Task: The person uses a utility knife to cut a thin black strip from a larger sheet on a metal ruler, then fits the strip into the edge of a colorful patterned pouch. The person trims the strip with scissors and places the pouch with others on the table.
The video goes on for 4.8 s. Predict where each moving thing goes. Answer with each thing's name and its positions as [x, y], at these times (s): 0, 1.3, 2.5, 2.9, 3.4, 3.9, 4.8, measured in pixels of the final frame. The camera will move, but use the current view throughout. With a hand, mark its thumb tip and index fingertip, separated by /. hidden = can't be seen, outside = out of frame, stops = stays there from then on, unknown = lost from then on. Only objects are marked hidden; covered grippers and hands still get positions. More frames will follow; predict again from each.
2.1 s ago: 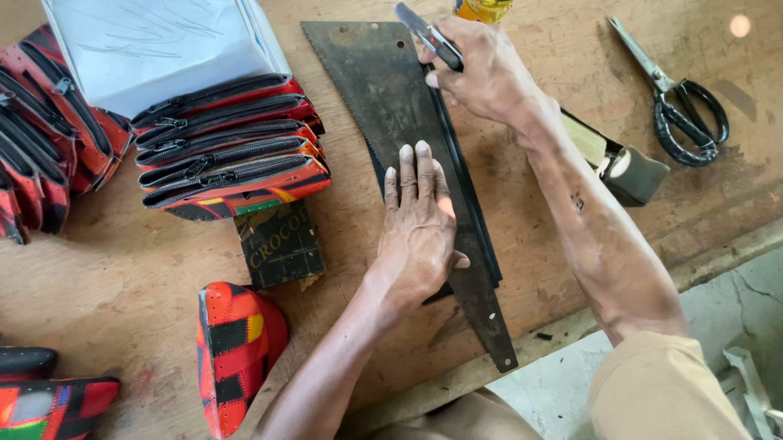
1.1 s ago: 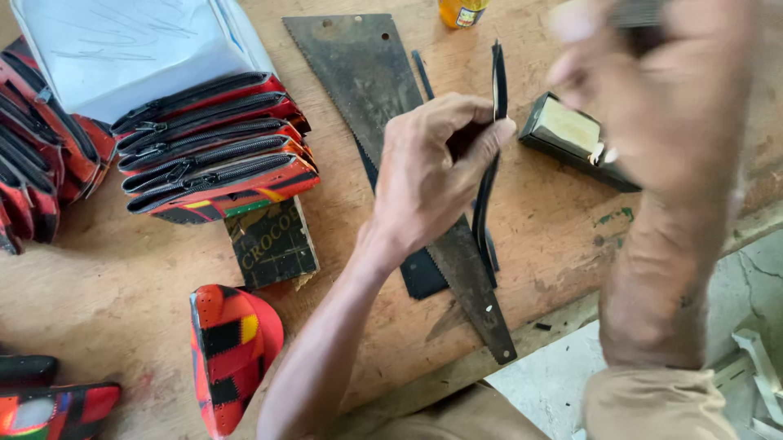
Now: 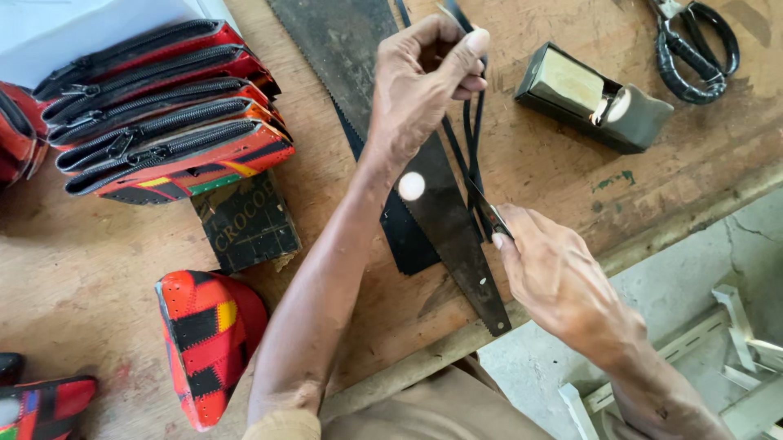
utility knife: [492, 216] [517, 292] [515, 195] [535, 201] [539, 263] [484, 307] [493, 304]
dark metal saw blade: [398, 134] [398, 134] [398, 134] [398, 134] [407, 115] [392, 122] [385, 127]
thin black strip with pale backing: [472, 128] [479, 131] [455, 124] [478, 131] [501, 118] [488, 130] [488, 130]
left hand: [478, 41]/[476, 49] [444, 30]/[442, 40] outside [410, 42]/outside outside [345, 47]/outside [351, 50]/[334, 3]
right hand: [504, 235]/[499, 220] [528, 310]/[527, 292] [500, 207]/[516, 203] [507, 213]/[530, 197] [490, 279]/[527, 241] [466, 330]/[473, 274] [460, 331]/[476, 269]

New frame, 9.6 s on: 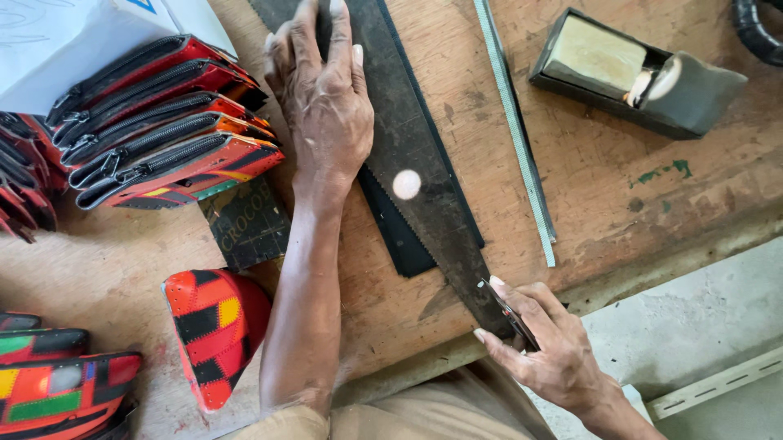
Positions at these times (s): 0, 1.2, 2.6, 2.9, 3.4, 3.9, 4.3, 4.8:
utility knife: [515, 320] [477, 118] [430, 125] [458, 228] outside [387, 19] [468, 170] [436, 55]
left hand: [362, 55]/[336, 3] [419, 168]/[355, 9] [408, 144]/[353, 22] [410, 146]/[351, 17] [393, 118]/[364, 18] [390, 113]/[363, 13] [405, 138]/[350, 10] [399, 103]/[354, 5]
right hand: [484, 336]/[499, 279] [487, 112]/[479, 108] [421, 130]/[436, 125] [437, 228]/[452, 209] outside [376, 26]/[387, 13] [455, 174]/[472, 164] [422, 62]/[450, 88]

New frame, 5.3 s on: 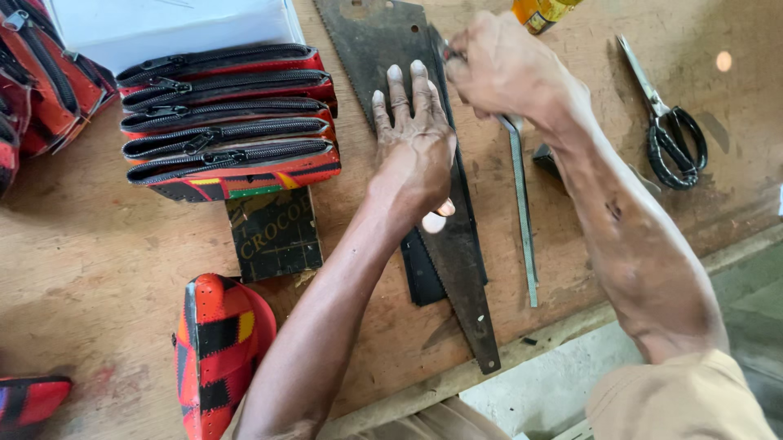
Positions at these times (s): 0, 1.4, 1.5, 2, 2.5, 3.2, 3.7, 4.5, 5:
utility knife: [462, 64] [462, 7] [456, 9] [462, 9] [453, 2] [485, 106] [511, 191] [500, 267] [505, 332]
thin black strip: hidden [486, 149] [484, 149] [504, 146] [504, 144] [508, 182] stops
left hand: [427, 157]/[426, 78] [451, 209]/[435, 79] [451, 209]/[435, 78] [454, 206]/[434, 78] [453, 206]/[436, 78] [452, 207]/[435, 73] [468, 277]/[445, 174] [442, 237]/[436, 185] [447, 257]/[438, 185]
right hand: [465, 63]/[462, 71] [453, 42]/[459, 5] [455, 46]/[457, 18] [451, 36]/[457, 9] [457, 38]/[463, 17] [537, 31]/[547, 21] [512, 205]/[505, 201] [504, 278]/[502, 279] [514, 358]/[511, 324]

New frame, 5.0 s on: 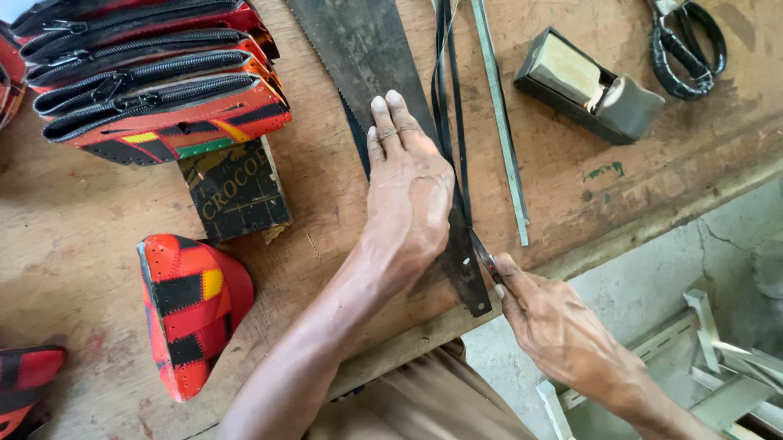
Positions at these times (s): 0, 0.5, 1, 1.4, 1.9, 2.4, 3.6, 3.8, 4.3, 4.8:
utility knife: [492, 268] [457, 114] [462, 164] [494, 267] [498, 86] [469, 37] [492, 250] [518, 298] [470, 92] [493, 74]
thin black strip: [448, 104] [448, 104] [448, 104] [448, 104] [448, 104] [457, 89] [451, 101] [451, 101] [455, 93] [500, 90]
left hand: [422, 198]/[401, 121] [428, 196]/[414, 136] [419, 187]/[413, 143] [410, 185]/[403, 142] [435, 209]/[414, 144] [435, 213]/[412, 138] [420, 201]/[404, 134] [425, 213]/[404, 136] [435, 215]/[410, 135] [455, 209]/[455, 150]
right hand: [501, 291]/[499, 259] [459, 129]/[458, 112] [461, 170]/[463, 169] [499, 282]/[499, 244] [463, 113]/[494, 69] [458, 66]/[473, 31] [497, 264]/[494, 249] [511, 308]/[507, 277] [462, 112]/[479, 84] [478, 91]/[489, 66]

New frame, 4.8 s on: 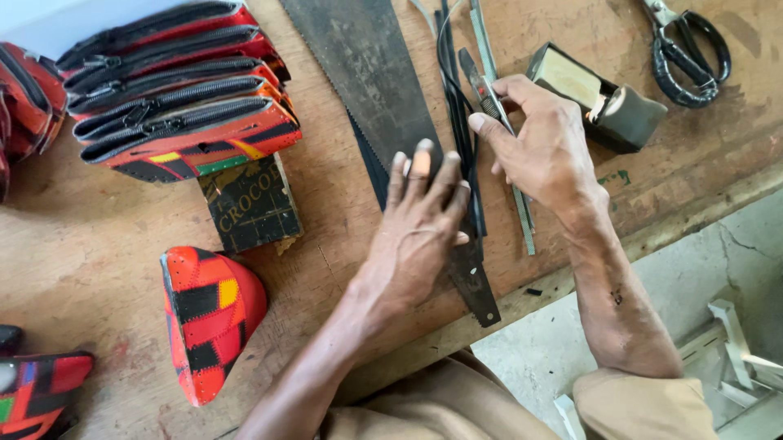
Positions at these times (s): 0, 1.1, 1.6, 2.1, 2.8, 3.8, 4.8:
utility knife: [489, 104] [420, 109] [446, 137] [460, 144] stops
thin black strip with pale backing: [504, 128] [504, 128] [504, 128] [529, 131] [420, 192] [372, 178] [372, 178]
thin black strip: [462, 128] [462, 128] [462, 128] [533, 129] [420, 193] [412, 201] [442, 133]
left hand: [459, 230]/[458, 174] [436, 241]/[441, 209] [430, 235]/[425, 190] [467, 234]/[458, 207] [436, 32]/[395, 4] [171, 417]/[100, 381] [443, 308]/[439, 258]
right hand: [476, 120]/[487, 95] [424, 119]/[419, 102] [470, 137]/[484, 96] [528, 146]/[537, 146] [418, 261]/[410, 245] [367, 352]/[392, 348] [498, 136]/[503, 139]

